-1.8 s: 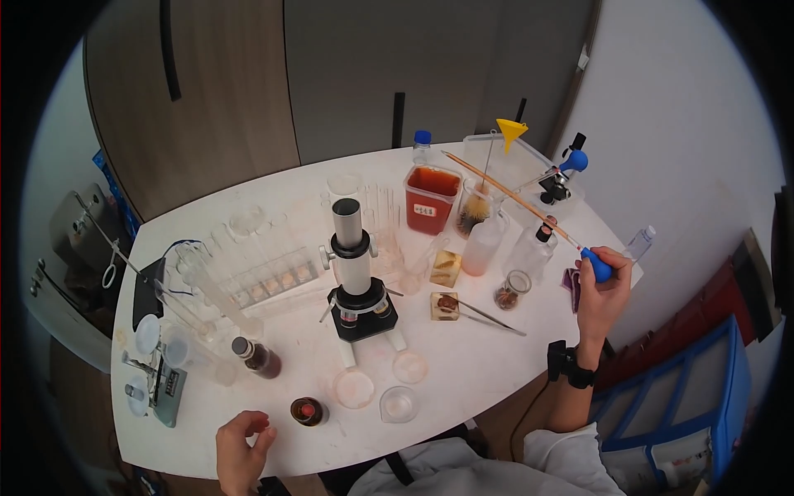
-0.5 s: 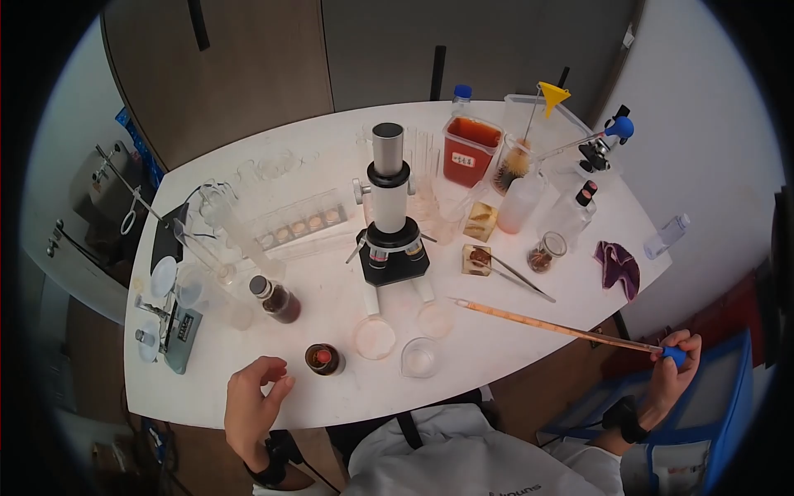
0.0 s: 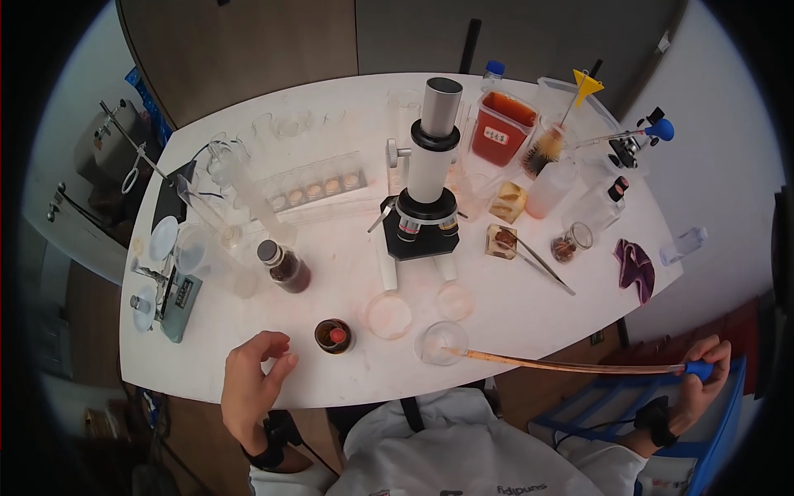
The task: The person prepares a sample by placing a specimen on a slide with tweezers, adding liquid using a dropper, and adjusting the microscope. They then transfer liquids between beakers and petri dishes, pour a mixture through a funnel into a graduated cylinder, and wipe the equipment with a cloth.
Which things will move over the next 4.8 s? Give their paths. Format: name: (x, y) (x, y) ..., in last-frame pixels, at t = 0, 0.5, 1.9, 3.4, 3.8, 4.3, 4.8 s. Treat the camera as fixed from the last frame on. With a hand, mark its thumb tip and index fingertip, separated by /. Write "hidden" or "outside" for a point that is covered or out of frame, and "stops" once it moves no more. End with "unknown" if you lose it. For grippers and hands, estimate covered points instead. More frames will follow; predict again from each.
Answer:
long glass pipette with blue bulb: (583, 367) (586, 364) (570, 362) (572, 361) (583, 360) (602, 345) (651, 335)
right hand: (690, 377)/(706, 359) (719, 374)/(735, 332) (744, 387)/(768, 332) unknown

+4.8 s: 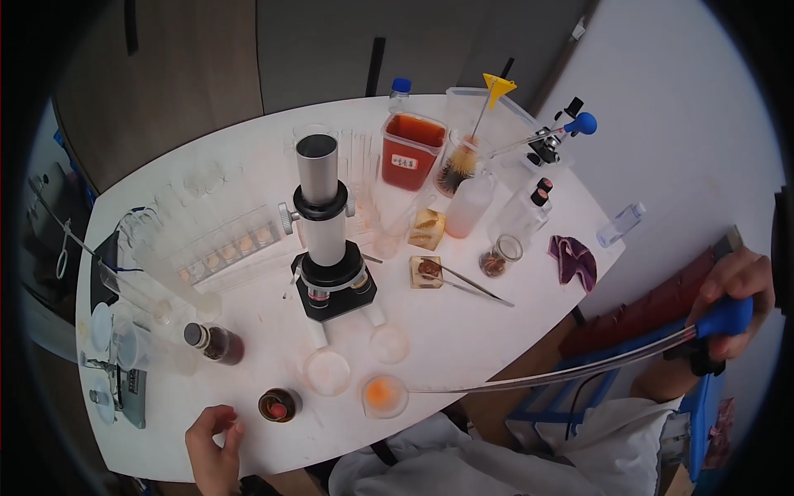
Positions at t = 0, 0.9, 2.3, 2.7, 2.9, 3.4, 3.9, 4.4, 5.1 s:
long glass pipette with blue bulb: (595, 368) (578, 114) (513, 134) stops
left hand: (237, 429)/(228, 416) (233, 429)/(223, 416) (244, 426)/(231, 405) (292, 428)/(262, 383) (297, 429)/(273, 387) (299, 427)/(277, 390) stops
right hand: (701, 357)/(734, 289) (631, 98)/(634, 88) (572, 109)/(581, 78) (428, 358)/(422, 329) (361, 395)/(345, 372) (313, 422)/(294, 404) (299, 415)/(296, 405) (299, 414)/(300, 404) (301, 410)/(289, 400)

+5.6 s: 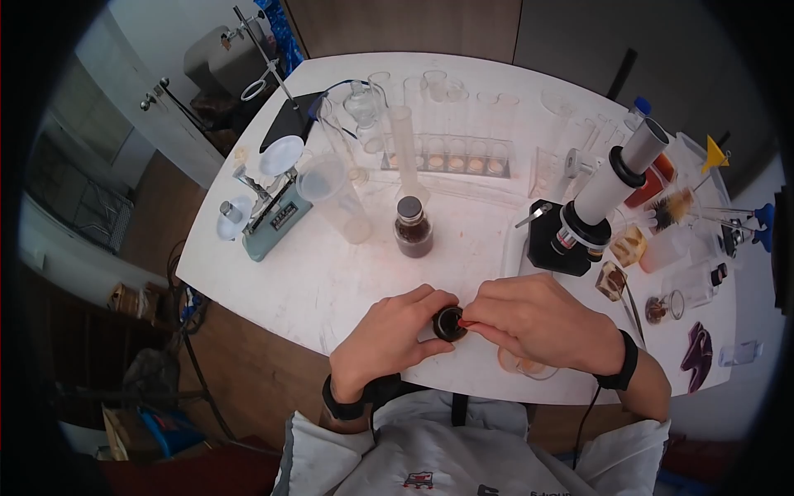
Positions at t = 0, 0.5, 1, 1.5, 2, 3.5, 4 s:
small dropper with red bulb: (463, 322) (464, 319) (464, 321) (505, 321) (604, 349) (588, 356) (583, 359)
right hand: (477, 333)/(481, 323) (476, 331)/(478, 318) (478, 334)/(476, 319) (530, 332)/(522, 306) (630, 359)/(631, 330) (612, 361)/(609, 346) (608, 364)/(604, 348)

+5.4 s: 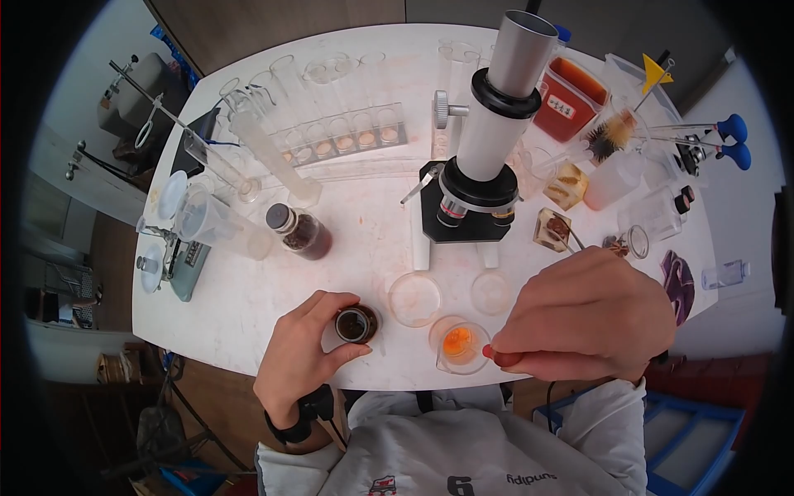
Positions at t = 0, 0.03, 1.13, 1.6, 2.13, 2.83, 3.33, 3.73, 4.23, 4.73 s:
small dropper with red bulb: (490, 352) (490, 352) (508, 369) (514, 372) (509, 364) (498, 355) stops
open amber glass bottle: (356, 324) (356, 324) (353, 302) (364, 239) stops
small grey rubber stopper: (278, 216) (278, 216) (278, 216) (278, 216) (278, 216) (281, 216) (282, 216) (270, 231) (257, 250) (287, 269)
left hand: (368, 351)/(355, 303) (368, 351)/(355, 303) (361, 328)/(356, 281) (371, 264)/(355, 215) (285, 216)/(268, 192) (287, 208)/(283, 201) (283, 207)/(281, 202) (272, 201)/(272, 198) (273, 249)/(253, 245) (300, 276)/(285, 273)
right hand: (513, 362)/(506, 349) (513, 362)/(505, 349) (534, 376)/(527, 358) (538, 377)/(536, 363) (530, 373)/(529, 355) (522, 364)/(516, 345) (517, 369)/(514, 350) (522, 366)/(518, 348) stops

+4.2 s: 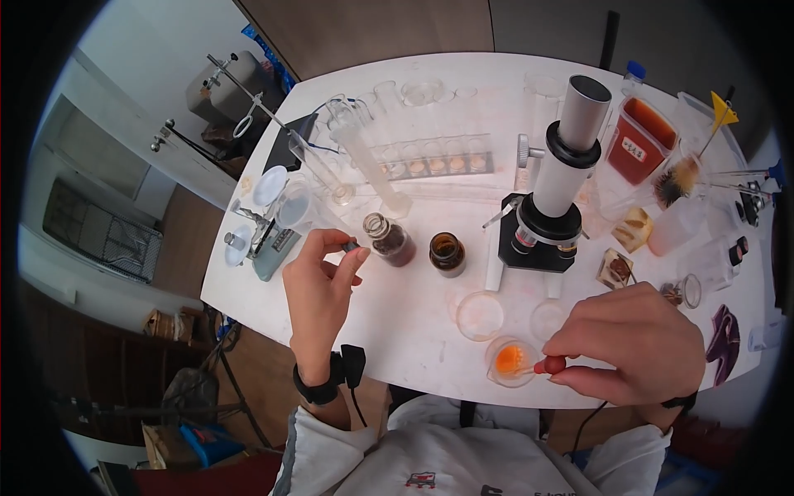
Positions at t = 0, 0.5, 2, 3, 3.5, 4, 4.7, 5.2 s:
small dropper with red bulb: (540, 367) (540, 369) (550, 344) (491, 344) (468, 336) (467, 337) (474, 331) (478, 322)
clear glass bottle of dark red liquid: (391, 242) (391, 242) (391, 252) (425, 331) (439, 338) (441, 338) (441, 331) (433, 320)
small grey rubber stopper: (350, 247) (372, 269) hidden (368, 278) stops
left hand: (365, 249)/(347, 242) (382, 277)/(368, 273) (397, 268)/(376, 240) (435, 348)/(436, 307) (442, 354)/(449, 310) (443, 356)/(451, 310) (443, 348)/(444, 305) (439, 340)/(434, 300)
right hand: (560, 378)/(559, 359) (560, 381)/(560, 362) (570, 359)/(570, 339) (523, 357)/(515, 334) (494, 346)/(481, 329) (489, 345)/(481, 332) (505, 344)/(492, 323) (512, 342)/(498, 323)

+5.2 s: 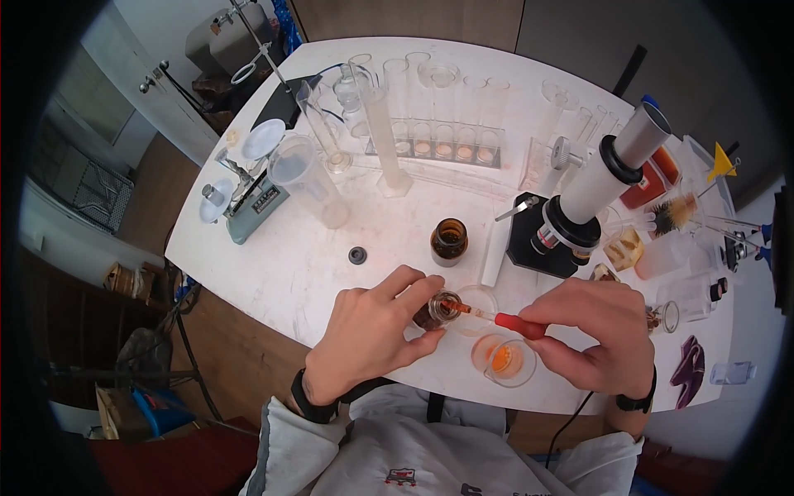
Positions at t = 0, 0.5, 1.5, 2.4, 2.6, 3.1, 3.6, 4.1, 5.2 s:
small dropper with red bulb: (501, 319) (497, 318) (584, 372) (558, 365) (554, 365) (554, 365) (555, 366) (556, 367) (563, 363)
clear glass bottle of dark red liquid: (434, 310) (432, 300) (398, 227) stops
small grey rubber stopper: (357, 255) (357, 255) (357, 255) (357, 255) (357, 255) (358, 254) (361, 257) (361, 222) (393, 200)
left hand: (435, 332)/(437, 288) (436, 324)/(433, 281) (393, 247)/(382, 203) (350, 267)/(344, 229) (353, 279)/(351, 236) (354, 267)/(360, 243) (356, 260)/(358, 248) (362, 231)/(354, 221) (390, 215)/(392, 192)
right hand: (531, 342)/(527, 322) (529, 341)/(522, 317) (597, 391)/(609, 365) (574, 381)/(580, 361) (571, 381)/(577, 361) (570, 381)/(575, 362) (569, 381)/(573, 363) (570, 381)/(572, 361) (579, 375)/(581, 353)

